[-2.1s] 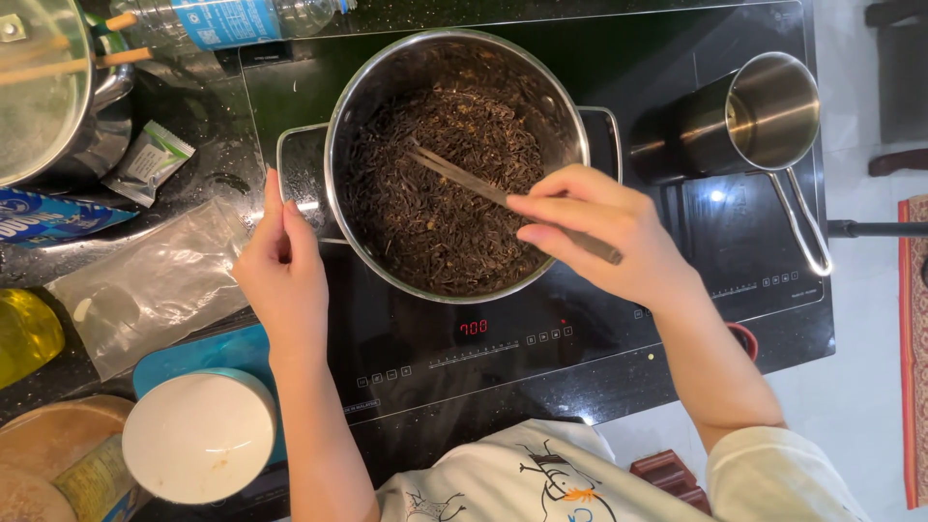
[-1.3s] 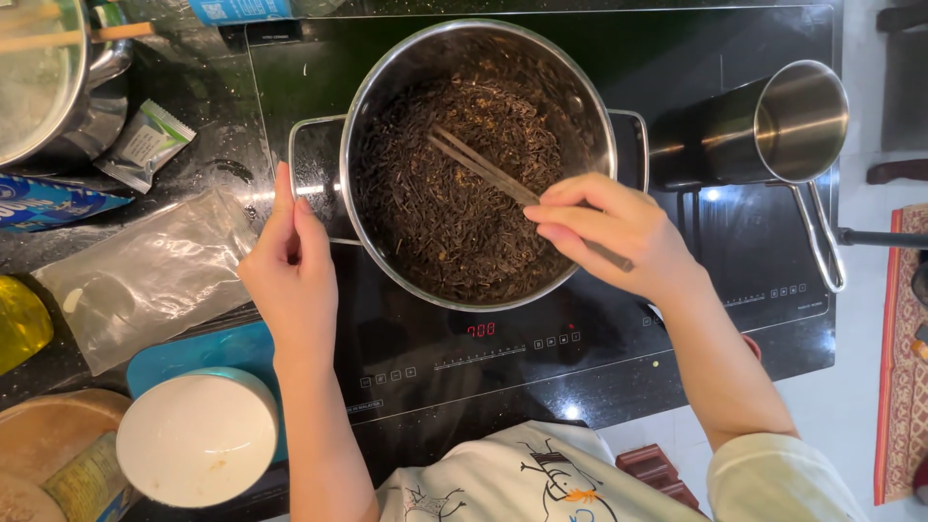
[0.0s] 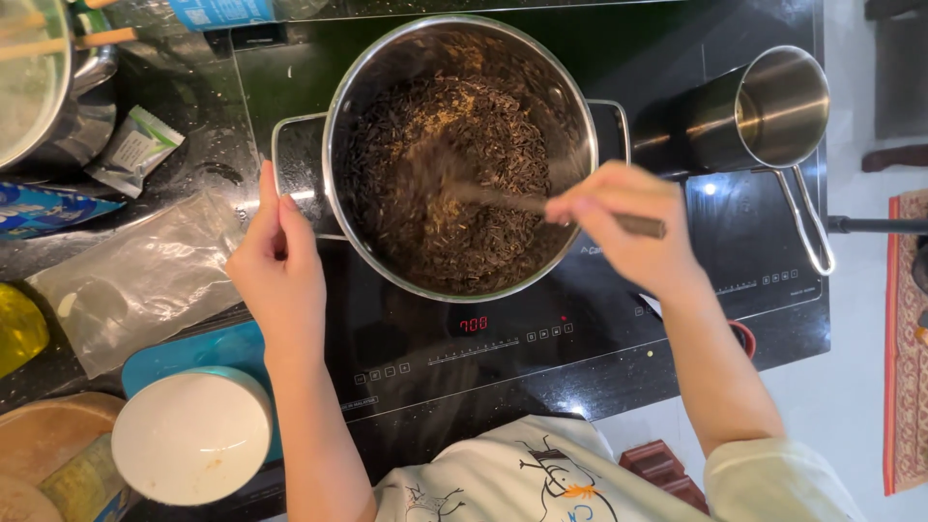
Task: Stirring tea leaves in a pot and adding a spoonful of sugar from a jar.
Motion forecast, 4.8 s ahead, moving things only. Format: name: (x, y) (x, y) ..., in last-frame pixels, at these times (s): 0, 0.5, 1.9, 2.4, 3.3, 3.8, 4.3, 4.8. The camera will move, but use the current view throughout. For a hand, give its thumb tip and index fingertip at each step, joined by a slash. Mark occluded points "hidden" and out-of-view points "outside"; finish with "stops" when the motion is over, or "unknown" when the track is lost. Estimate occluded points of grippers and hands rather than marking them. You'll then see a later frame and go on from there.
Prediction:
pair of dark wooden chopsticks: (558, 210) (557, 214) (549, 132) (502, 210) (570, 125) (578, 277) (604, 155) (587, 294)
right hand: (574, 204)/(559, 207) (570, 226)/(558, 216) (516, 134)/(529, 134) (477, 189)/(482, 221) (591, 126)/(577, 127) (605, 258)/(580, 261) (634, 151)/(613, 162) (609, 281)/(593, 281)

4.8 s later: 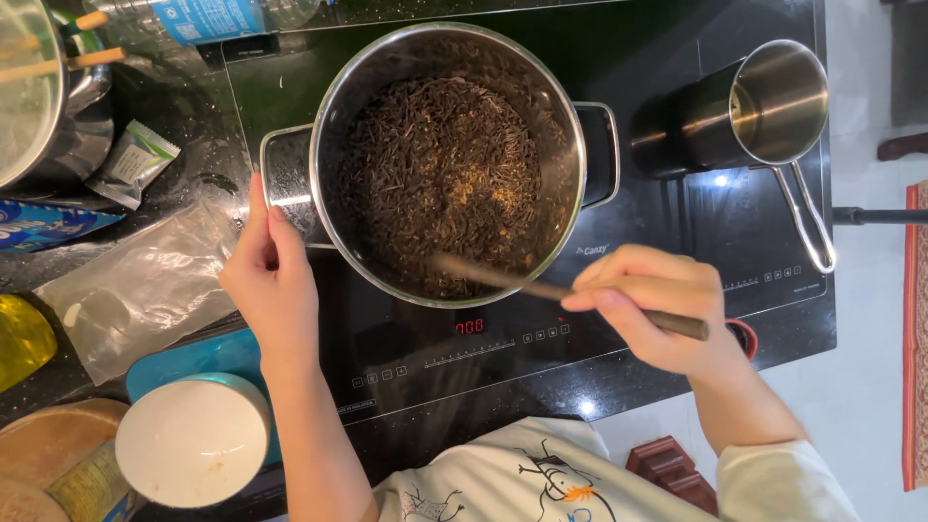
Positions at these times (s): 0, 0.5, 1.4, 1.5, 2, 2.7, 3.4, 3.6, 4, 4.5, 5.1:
pair of dark wooden chopsticks: (571, 296) (587, 163) (569, 145) (580, 133) (581, 254) (493, 181) (581, 253) (484, 225) (549, 118) (547, 244) (542, 263)
right hand: (593, 283)/(577, 283) (612, 151)/(594, 163) (589, 123)/(572, 136) (607, 126)/(589, 135) (598, 257)/(582, 257) (500, 184)/(488, 187) (561, 237)/(562, 251) (478, 216)/(467, 229) (545, 87)/(528, 105) (541, 221)/(529, 237) (550, 248)/(536, 252)

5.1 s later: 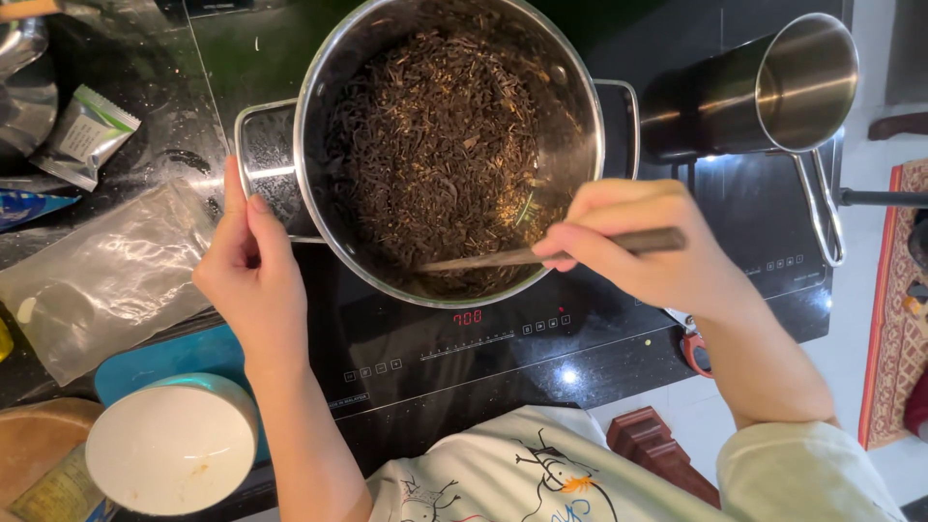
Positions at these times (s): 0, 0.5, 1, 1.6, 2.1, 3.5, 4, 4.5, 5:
pair of dark wooden chopsticks: (551, 254) (620, 99) (591, 307) (607, 153) (601, 307) (592, 127) (525, 226) (539, 102) (555, 236)
right hand: (561, 237)/(546, 241) (649, 90)/(630, 96) (610, 292)/(598, 304) (611, 159)/(615, 158) (620, 296)/(605, 303) (577, 167)/(583, 142) (517, 232)/(501, 230) (525, 103)/(527, 107) (539, 222)/(531, 239)

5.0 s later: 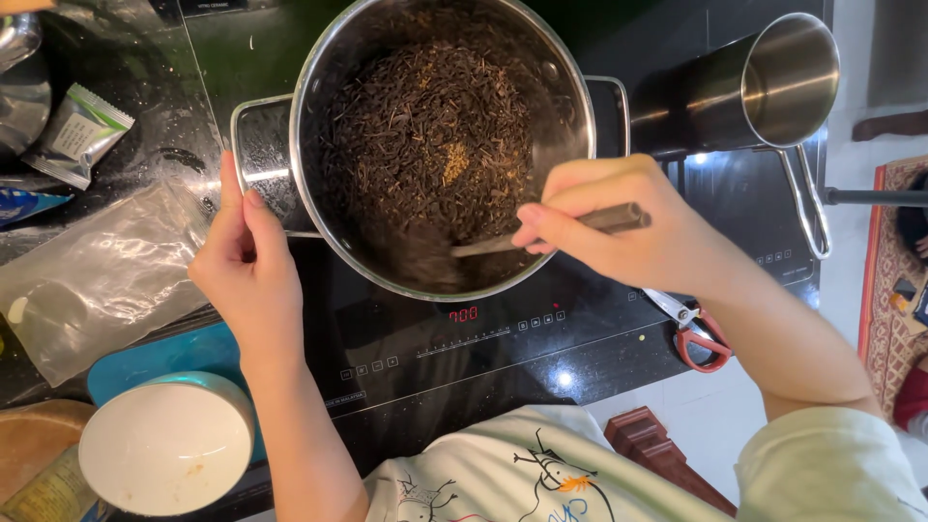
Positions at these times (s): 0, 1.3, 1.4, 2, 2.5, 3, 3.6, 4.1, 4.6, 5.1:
pair of dark wooden chopsticks: (548, 235) (572, 159) (608, 155) (548, 309) (572, 88) (567, 234) (528, 94) (574, 225) (558, 159) (513, 271)
right hand: (532, 221)/(525, 237) (585, 162)/(566, 132) (623, 148)/(610, 117) (554, 303)/(541, 297) (586, 64)/(563, 74) (558, 232)/(554, 238) (504, 92)/(497, 89) (566, 255)/(547, 245) (565, 163)/(550, 151) (524, 293)/(507, 285)

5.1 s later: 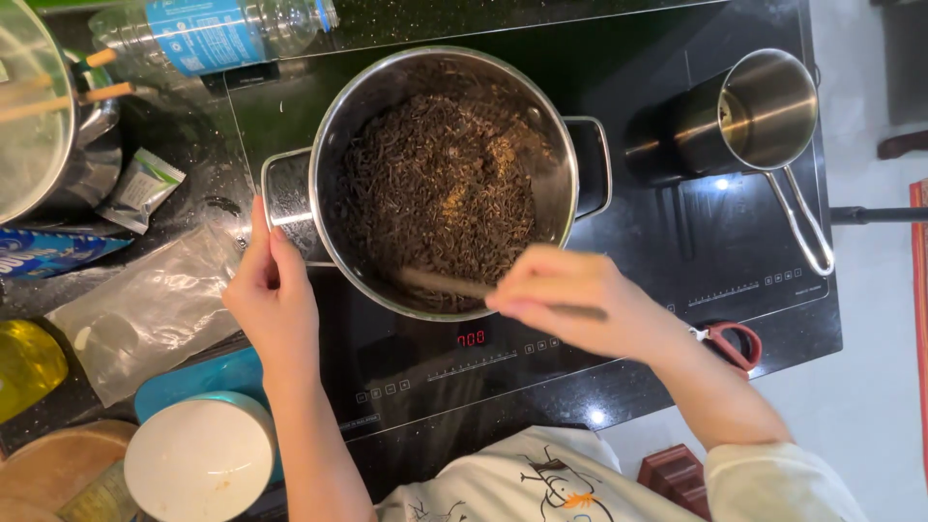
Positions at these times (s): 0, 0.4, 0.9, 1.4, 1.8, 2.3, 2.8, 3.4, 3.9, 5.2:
pair of dark wooden chopsticks: (503, 294) (569, 174) (547, 301) (554, 253) (530, 257) (530, 255) (527, 261) (519, 282) (590, 254) (448, 192)
left hand: (280, 236)/(257, 200) (281, 238)/(260, 205) (281, 236)/(260, 203) (283, 236)/(262, 204) (284, 237)/(260, 204) (284, 236)/(261, 203) (284, 236)/(261, 203) (280, 235)/(259, 202) (488, 211)/(460, 151) (275, 243)/(258, 214)
right hand: (514, 314)/(497, 307) (589, 182)/(574, 177) (569, 304)/(551, 301) (570, 261)/(558, 251) (537, 276)/(530, 264) (539, 277)/(530, 264) (534, 282)/(525, 269) (528, 304)/(514, 287) (611, 245)/(598, 244) (444, 189)/(434, 190)

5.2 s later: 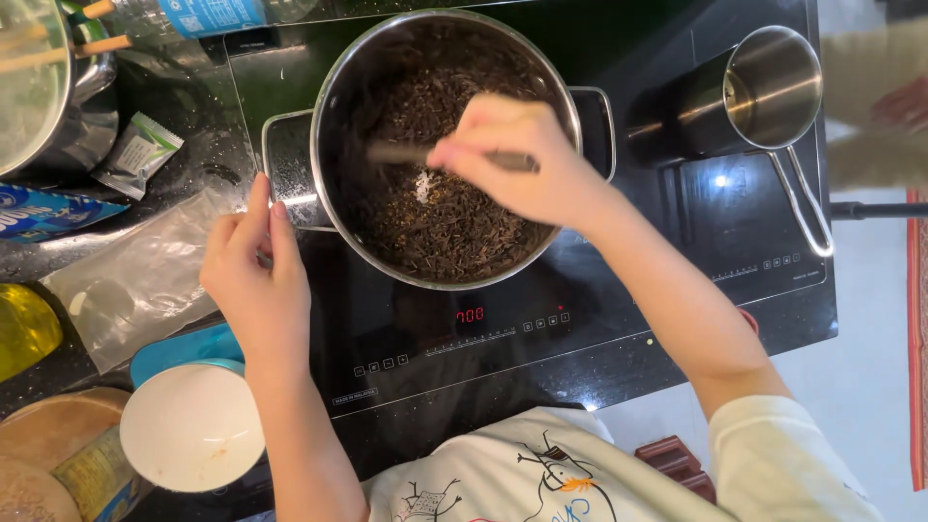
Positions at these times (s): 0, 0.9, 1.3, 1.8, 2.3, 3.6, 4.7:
pair of dark wooden chopsticks: (452, 158) (512, 95) (513, 238) (554, 121) (604, 183) (552, 282) (550, 266)
right hand: (448, 154)/(439, 156) (491, 72)/(492, 93) (494, 235)/(496, 248) (551, 121)/(541, 126) (602, 198)/(599, 195) (552, 285)/(538, 284) (567, 270)/(552, 271)

